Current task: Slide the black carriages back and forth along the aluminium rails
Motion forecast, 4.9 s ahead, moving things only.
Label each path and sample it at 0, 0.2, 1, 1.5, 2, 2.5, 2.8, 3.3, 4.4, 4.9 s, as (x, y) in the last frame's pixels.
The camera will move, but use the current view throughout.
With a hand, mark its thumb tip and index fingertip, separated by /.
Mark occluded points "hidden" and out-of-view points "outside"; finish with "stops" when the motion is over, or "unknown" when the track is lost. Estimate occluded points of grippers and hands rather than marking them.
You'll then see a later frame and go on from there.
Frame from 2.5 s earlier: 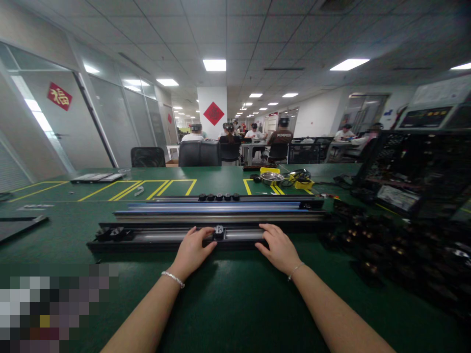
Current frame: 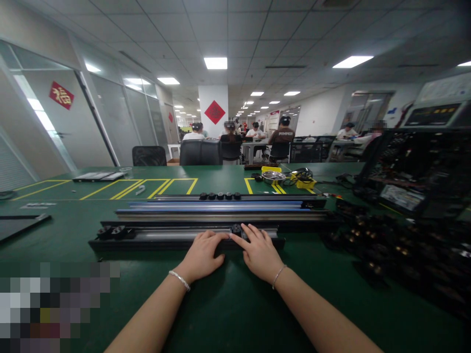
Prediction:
black carriage with round knob: (236, 230) (237, 231) (239, 230) (241, 230) (242, 229) (245, 230) (247, 229) (250, 229) (254, 230) (257, 230)
right hand: (245, 251)/(231, 234) (245, 252)/(232, 234) (243, 254)/(234, 234) (244, 253)/(236, 235) (246, 252)/(237, 235) (247, 251)/(240, 234) (249, 250)/(242, 234) (252, 247)/(245, 235) (254, 233)/(251, 228) (257, 233)/(255, 228)

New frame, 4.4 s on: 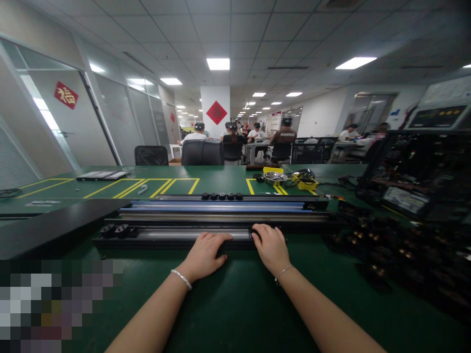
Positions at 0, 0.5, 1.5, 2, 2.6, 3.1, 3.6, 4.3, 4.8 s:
black carriage with round knob: (255, 230) (259, 231) (267, 230) (272, 230) (275, 230) (277, 230) (280, 230) (286, 230) (296, 228)
right hand: (255, 234)/(252, 229) (259, 234)/(257, 229) (267, 232)/(265, 229) (270, 232)/(271, 226) (273, 232)/(275, 224) (275, 231)/(277, 225) (278, 231)/(280, 225) (283, 232)/(285, 225) (296, 230)/(295, 221)

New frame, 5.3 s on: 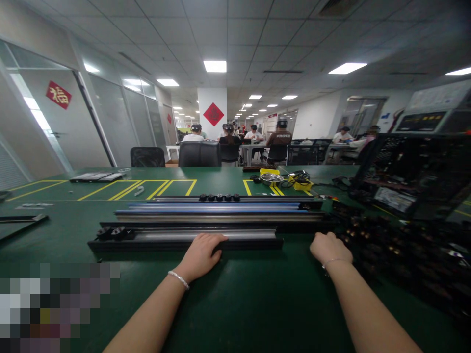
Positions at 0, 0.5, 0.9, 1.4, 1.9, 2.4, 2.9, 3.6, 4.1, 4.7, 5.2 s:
black carriage with round knob: (309, 241) (329, 255) stops
black carriage with round knob: (121, 233) (121, 233) (123, 233) (125, 233) (128, 232) (133, 232) (135, 232) (139, 231) (141, 231) (143, 231) (145, 230)
left hand: (218, 252)/(228, 239) (191, 229)/(194, 222) (141, 231)/(123, 226) (134, 230)/(122, 227) (136, 231)/(124, 230) (141, 229)/(128, 229) (145, 229)/(131, 229) (147, 228)/(135, 227) (148, 229)/(137, 227) (151, 228)/(139, 225) (153, 228)/(142, 226)
right hand: (320, 244)/(314, 241) (264, 241)/(261, 228) (263, 243)/(265, 243) (266, 244)/(267, 245) (266, 244)/(266, 243) (265, 244)/(264, 242) (264, 244)/(264, 241) (263, 243)/(266, 241) (262, 242)/(269, 244) stops

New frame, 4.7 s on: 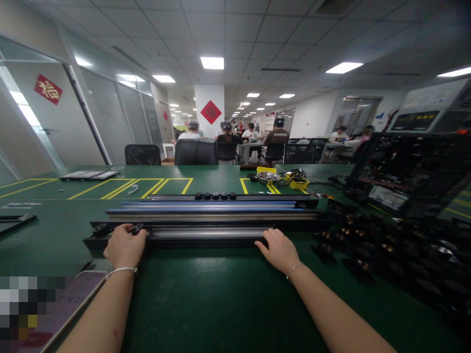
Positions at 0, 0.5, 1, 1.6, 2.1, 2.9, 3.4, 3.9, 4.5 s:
black carriage with round knob: (135, 230) (137, 230) (138, 230) (143, 229) (146, 229) (151, 229) (155, 229) (160, 229) (164, 228)
left hand: (144, 228)/(132, 225) (146, 227)/(135, 225) (148, 227)/(137, 225) (152, 226)/(142, 224) (154, 227)/(145, 225) (159, 227)/(150, 225) (162, 228)/(153, 224) (167, 229)/(159, 224) (170, 229)/(162, 224)

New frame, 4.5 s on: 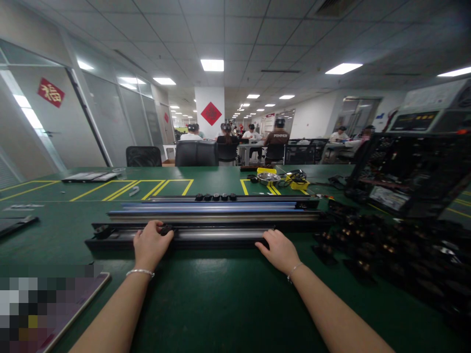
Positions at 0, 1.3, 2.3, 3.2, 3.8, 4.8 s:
black carriage with round knob: (164, 229) (173, 231) (182, 231) (189, 231) (192, 231) (200, 231)
left hand: (171, 230)/(163, 226) (179, 231)/(171, 226) (186, 232)/(177, 227) (189, 233)/(186, 231) (189, 232)/(187, 230) (194, 237)/(194, 233)

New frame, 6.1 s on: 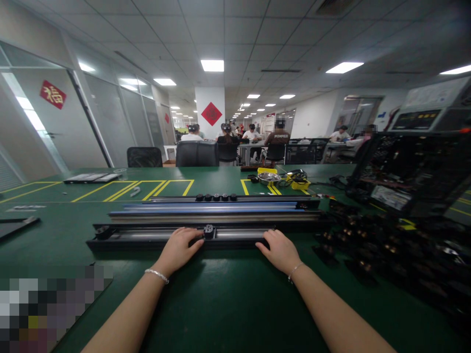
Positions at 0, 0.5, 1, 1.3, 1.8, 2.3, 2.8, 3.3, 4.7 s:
black carriage with round knob: (209, 231) (213, 231) (217, 232) (218, 232) (217, 231) (219, 231) (223, 231) (231, 231) (240, 231)
left hand: (203, 241)/(205, 235) (206, 243)/(208, 235) (209, 247)/(213, 234) stops
right hand: (258, 242)/(264, 244) (258, 242)/(264, 244) (259, 242)/(264, 243) (255, 241)/(256, 239) (233, 253)/(225, 236) (234, 251)/(224, 237) (235, 248)/(228, 237) (239, 247)/(233, 237) (243, 240)/(245, 242)

